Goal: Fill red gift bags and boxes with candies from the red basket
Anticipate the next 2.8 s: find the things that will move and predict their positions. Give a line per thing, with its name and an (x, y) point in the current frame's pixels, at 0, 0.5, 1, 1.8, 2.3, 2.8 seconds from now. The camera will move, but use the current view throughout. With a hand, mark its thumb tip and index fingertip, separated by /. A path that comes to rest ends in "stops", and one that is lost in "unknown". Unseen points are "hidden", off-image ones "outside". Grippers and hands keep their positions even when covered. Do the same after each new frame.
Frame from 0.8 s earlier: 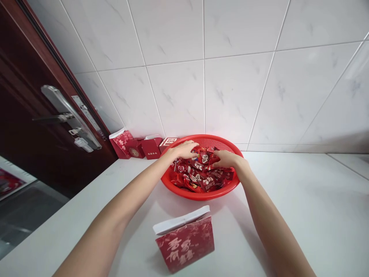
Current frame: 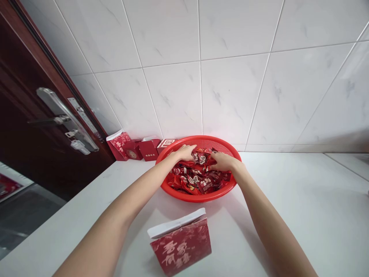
small wrapped candy: hidden (214, 155) (209, 154) (220, 141) stops
left hand: (195, 163)/(197, 146) (204, 159)/(202, 160) unknown
right hand: (209, 168)/(209, 163) (215, 159)/(213, 158) (208, 154)/(208, 156) (219, 140)/(218, 142) stops

